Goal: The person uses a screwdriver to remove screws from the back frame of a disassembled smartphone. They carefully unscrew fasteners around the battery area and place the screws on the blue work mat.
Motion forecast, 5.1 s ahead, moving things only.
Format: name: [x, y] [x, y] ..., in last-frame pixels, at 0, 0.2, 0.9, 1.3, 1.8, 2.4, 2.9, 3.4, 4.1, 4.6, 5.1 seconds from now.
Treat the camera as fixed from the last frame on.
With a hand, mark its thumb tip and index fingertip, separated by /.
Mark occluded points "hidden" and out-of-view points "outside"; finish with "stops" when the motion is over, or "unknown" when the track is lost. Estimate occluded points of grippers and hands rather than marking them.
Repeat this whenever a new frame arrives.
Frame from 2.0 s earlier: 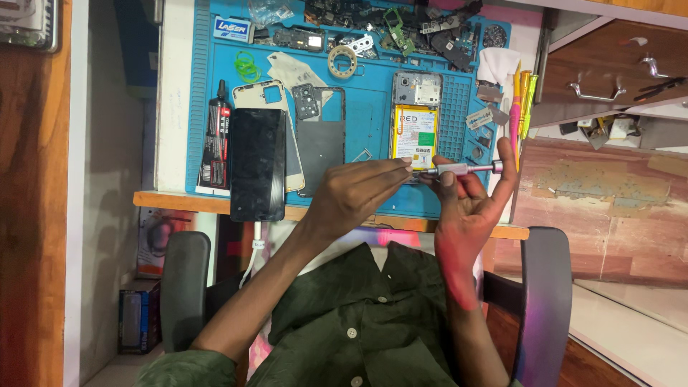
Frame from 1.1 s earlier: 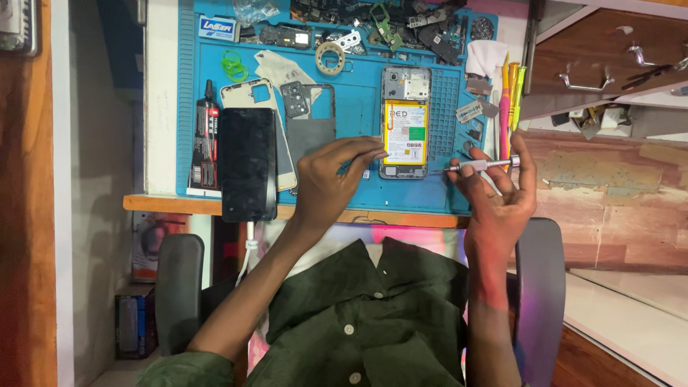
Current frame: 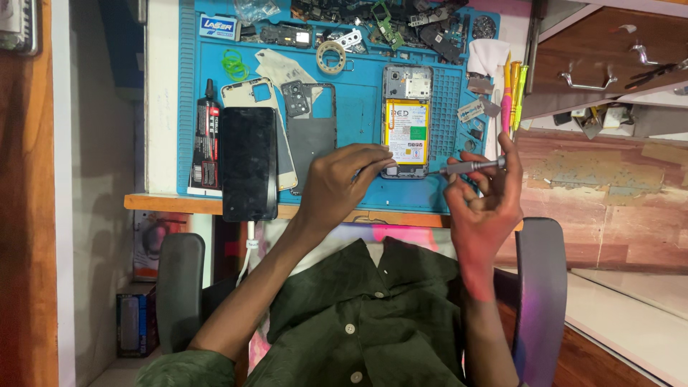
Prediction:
silver precision screwdriver: [462, 168] [455, 173] [449, 174] [443, 178] [437, 179] [435, 180] [439, 177] [442, 168] [428, 166] [468, 162] [458, 161]
right hand: [455, 182]/[507, 136] [444, 182]/[487, 142] [440, 183]/[473, 146] [437, 185]/[460, 156] [434, 188]/[449, 164] [449, 194]/[445, 169] [445, 188]/[453, 160] [436, 175]/[494, 140] [423, 170]/[477, 135] [458, 160]/[511, 137] [443, 160]/[494, 127]

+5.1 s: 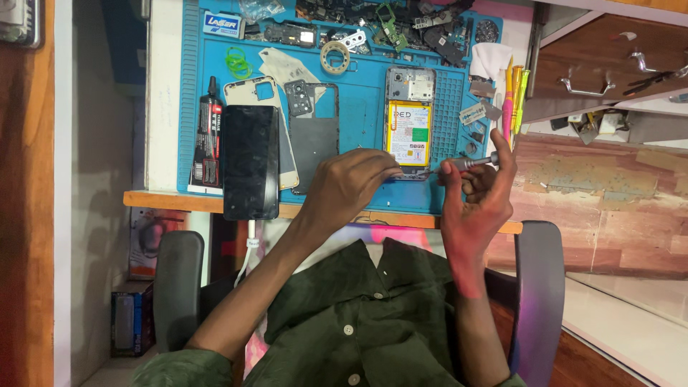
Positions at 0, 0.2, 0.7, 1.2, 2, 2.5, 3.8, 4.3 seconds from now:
silver precision screwdriver: [462, 164] [460, 165] [457, 165] [432, 176] [428, 178] [435, 178] [429, 187] [444, 181]
left hand: [394, 175]/[391, 164] [395, 176]/[390, 166] [395, 177]/[390, 166] [392, 178]/[389, 168] [384, 183]/[397, 173] [395, 193]/[394, 180] [396, 189]/[392, 180] [397, 196]/[399, 163]
right hand: [447, 163]/[499, 131] [445, 164]/[494, 133] [443, 166]/[488, 134] [442, 185]/[452, 151] [442, 190]/[437, 159] [441, 188]/[456, 153] [430, 193]/[465, 169] [442, 188]/[481, 161]

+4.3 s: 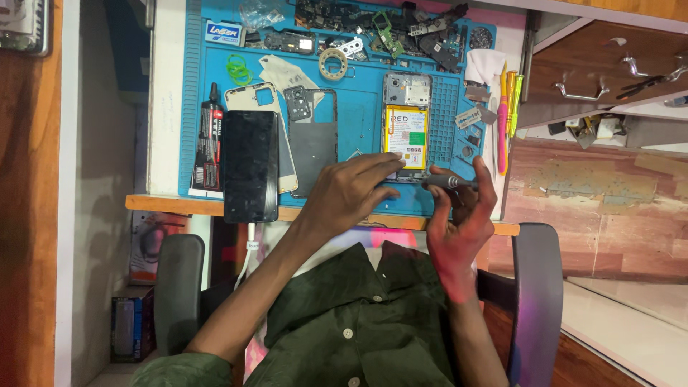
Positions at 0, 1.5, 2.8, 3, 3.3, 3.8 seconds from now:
silver precision screwdriver: [443, 181] [432, 179] [391, 121] [397, 118] [418, 124] [420, 146]
left hand: [396, 196]/[398, 163] [405, 218]/[387, 212] [405, 213]/[373, 220] [405, 212]/[374, 218] [379, 160]/[369, 144] [380, 164]/[381, 154]
right hand: [441, 188]/[479, 160] [440, 194]/[449, 161] [390, 126]/[414, 79] [400, 122]/[430, 78] [416, 127]/[462, 90] [422, 148]/[462, 110]

